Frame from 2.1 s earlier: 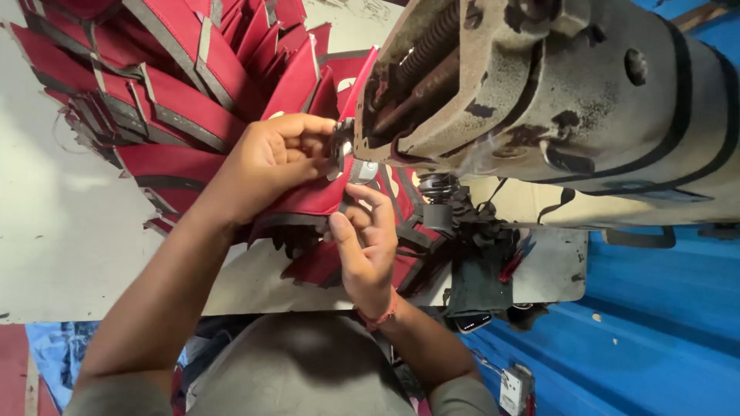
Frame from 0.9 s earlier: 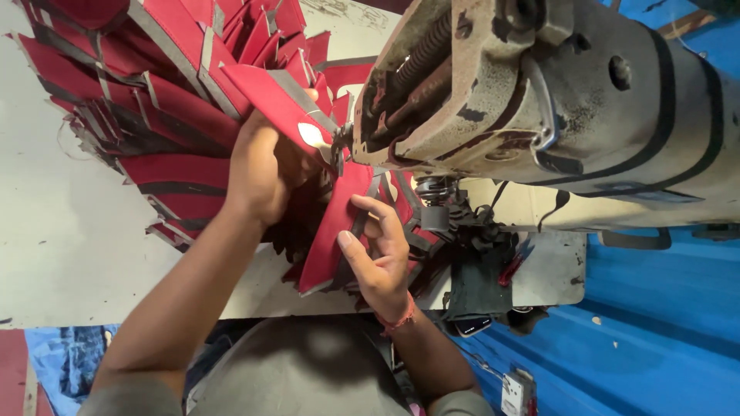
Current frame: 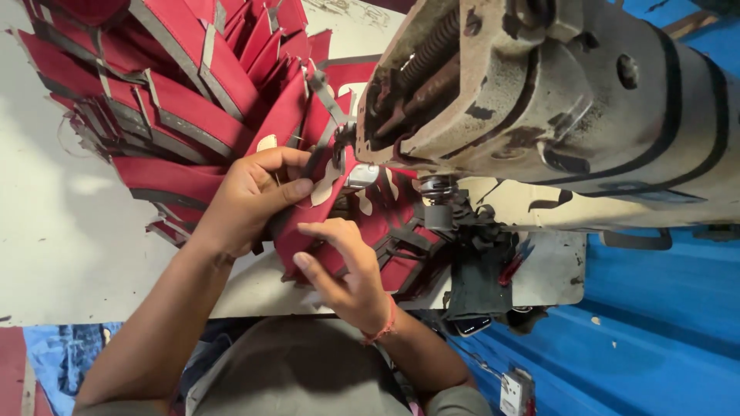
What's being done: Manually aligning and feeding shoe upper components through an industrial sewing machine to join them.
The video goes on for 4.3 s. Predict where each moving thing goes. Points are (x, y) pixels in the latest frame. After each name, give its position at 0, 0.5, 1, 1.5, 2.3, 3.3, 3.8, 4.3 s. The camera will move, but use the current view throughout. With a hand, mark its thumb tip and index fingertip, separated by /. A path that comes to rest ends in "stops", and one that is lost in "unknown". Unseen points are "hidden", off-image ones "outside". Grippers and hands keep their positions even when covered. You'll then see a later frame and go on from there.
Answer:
red shoe upper with grey trim and cream patches: (327, 173) (341, 167) (332, 172) (335, 162) (333, 160) (312, 220) (314, 217) (324, 218)
left hand: (306, 187)/(310, 168) (336, 190)/(320, 172) (321, 160)/(330, 142) (317, 167)/(302, 153) (348, 213)/(306, 162) (308, 199)/(325, 166) (314, 197)/(328, 156) (331, 201)/(333, 137)
right hand: (301, 259)/(304, 227) (378, 229)/(378, 196) (316, 236)/(340, 194) (376, 214)/(369, 178) (384, 200)/(381, 178) (316, 245)/(311, 220) (570, 246)/(582, 241) unknown

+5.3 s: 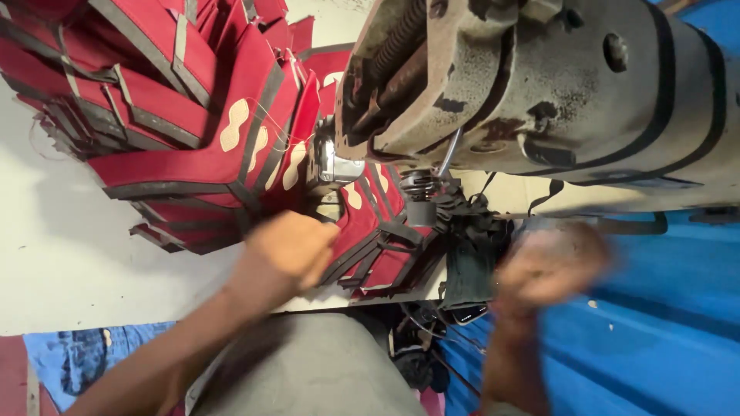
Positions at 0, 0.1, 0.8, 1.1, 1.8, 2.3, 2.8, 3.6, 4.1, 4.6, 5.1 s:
red shoe upper with grey trim and cream patches: (354, 229) (355, 228) (337, 249) (333, 219) (283, 221) (285, 222) (309, 216) (293, 202) (300, 197) (314, 188) (326, 186)
left hand: (328, 236)/(324, 227) (349, 251)/(338, 237) (303, 217)/(300, 207) (283, 159)/(294, 149) (291, 199)/(309, 169) (295, 197)/(312, 163) (310, 197)/(306, 168) (303, 172)/(315, 143) (301, 164)/(300, 141) (302, 167)/(288, 144) (240, 112)/(276, 115)
right hand: (547, 233)/(572, 226) (459, 233)/(474, 219) (367, 257)/(362, 231) (366, 222)/(362, 210) (288, 252)/(302, 211) (302, 253)/(316, 207) (342, 241)/(343, 201) (313, 233)/(327, 193) (336, 223)/(346, 189) (310, 241)/(312, 213) (348, 228)/(343, 210)

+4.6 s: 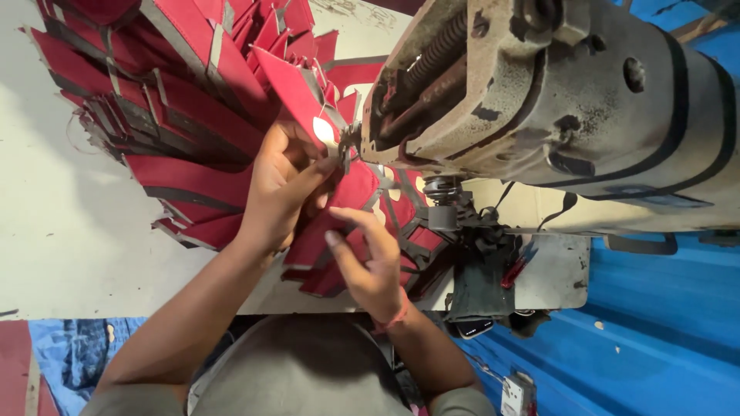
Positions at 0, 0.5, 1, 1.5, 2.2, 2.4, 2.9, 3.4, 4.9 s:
red shoe upper with grey trim and cream patches: (347, 185) (355, 184) (340, 176) (327, 181) (344, 174) (345, 171) (332, 174) (338, 163) (332, 222)
left hand: (328, 165)/(315, 142) (270, 109)/(304, 114) (317, 181)/(326, 176) (315, 184)/(323, 174) (335, 192)/(324, 182) (337, 189)/(325, 175) (323, 158)/(330, 143) (320, 165)/(305, 160) (331, 206)/(329, 161)
right hand: (330, 237)/(334, 211) (366, 227)/(362, 209) (325, 251)/(324, 220) (303, 268)/(307, 229) (383, 241)/(380, 200) (380, 236)/(378, 199) (315, 241)/(341, 197) (378, 220)/(372, 185) (348, 245)/(350, 216)

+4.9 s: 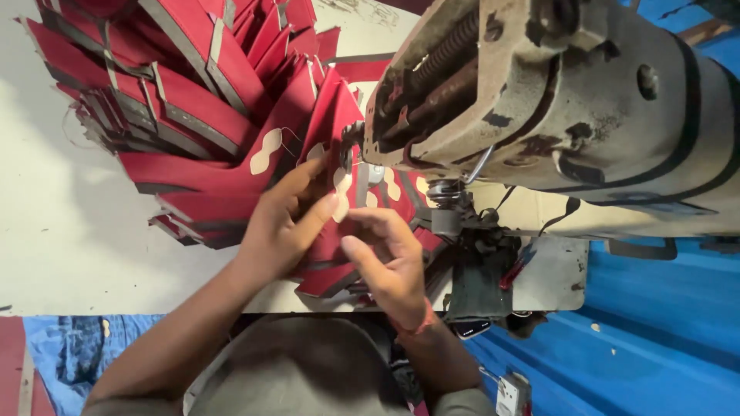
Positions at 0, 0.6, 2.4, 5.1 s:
red shoe upper with grey trim and cream patches: (333, 220) (315, 209) (280, 159) (237, 77)
large bunch of red shoe uppers: (187, 92) (187, 92) (187, 92) (169, 2)
left hand: (332, 204)/(331, 158) (324, 183)/(338, 148) (278, 134)/(286, 97) (263, 166)/(280, 94)
right hand: (348, 243)/(351, 214) (309, 241)/(318, 210) unknown

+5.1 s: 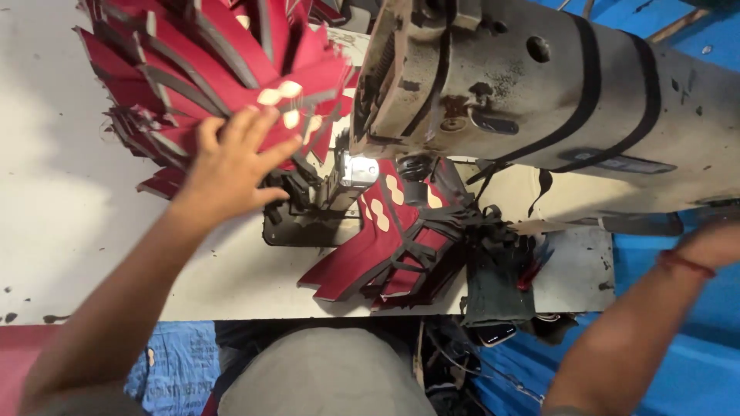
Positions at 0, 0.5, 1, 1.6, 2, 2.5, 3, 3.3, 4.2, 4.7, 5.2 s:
red shoe upper with grey trim and cream patches: (257, 121) (285, 136) (296, 149) (265, 156) stops
red shoe upper with grey trim and cream patches: (372, 243) (372, 243) (372, 243) (400, 249) (356, 242) (341, 237) (321, 228) (318, 228) (344, 218) (340, 213) (350, 212)
large bunch of red shoe uppers: (214, 75) (236, 88) (255, 106) (229, 127) stops
left hand: (285, 196)/(298, 136) (305, 171)/(306, 123) (280, 171)/(284, 153) (384, 293)/(385, 272) (334, 215)/(337, 213) (342, 227)/(347, 200) (330, 214)/(346, 193) (327, 216)/(345, 190) (343, 207)/(343, 178) (339, 196)/(341, 175) (335, 187)/(321, 182)

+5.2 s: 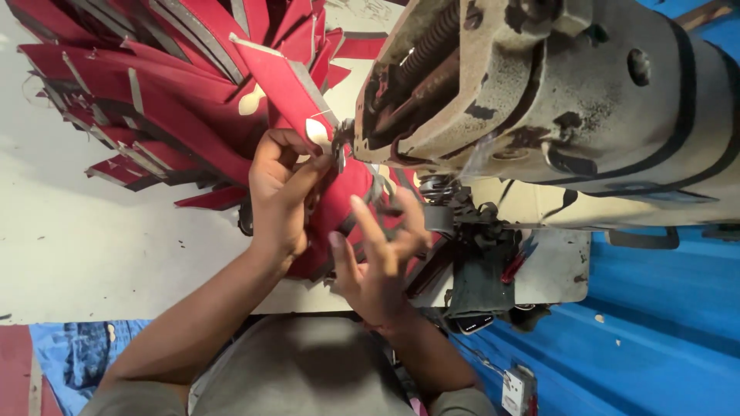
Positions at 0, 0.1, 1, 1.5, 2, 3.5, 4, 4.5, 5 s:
red shoe upper with grey trim and cream patches: (345, 191) (343, 190) (343, 175) (329, 176) (341, 173) (334, 159) (339, 176) (319, 220) (313, 201)
left hand: (321, 156)/(303, 149) (321, 155)/(302, 149) (326, 187)/(329, 169) (309, 183)/(319, 174) (332, 191)/(323, 178) (315, 159)/(306, 148) (331, 206)/(315, 164) (285, 150)/(298, 124) (313, 173)/(327, 149)
right hand: (335, 233)/(353, 202) (351, 239)/(371, 219) (345, 239)/(344, 214) (296, 260)/(307, 221) (373, 245)/(374, 203) (388, 205)/(377, 172) (353, 227)/(362, 193) (343, 230)/(345, 204) (302, 244)/(300, 214)

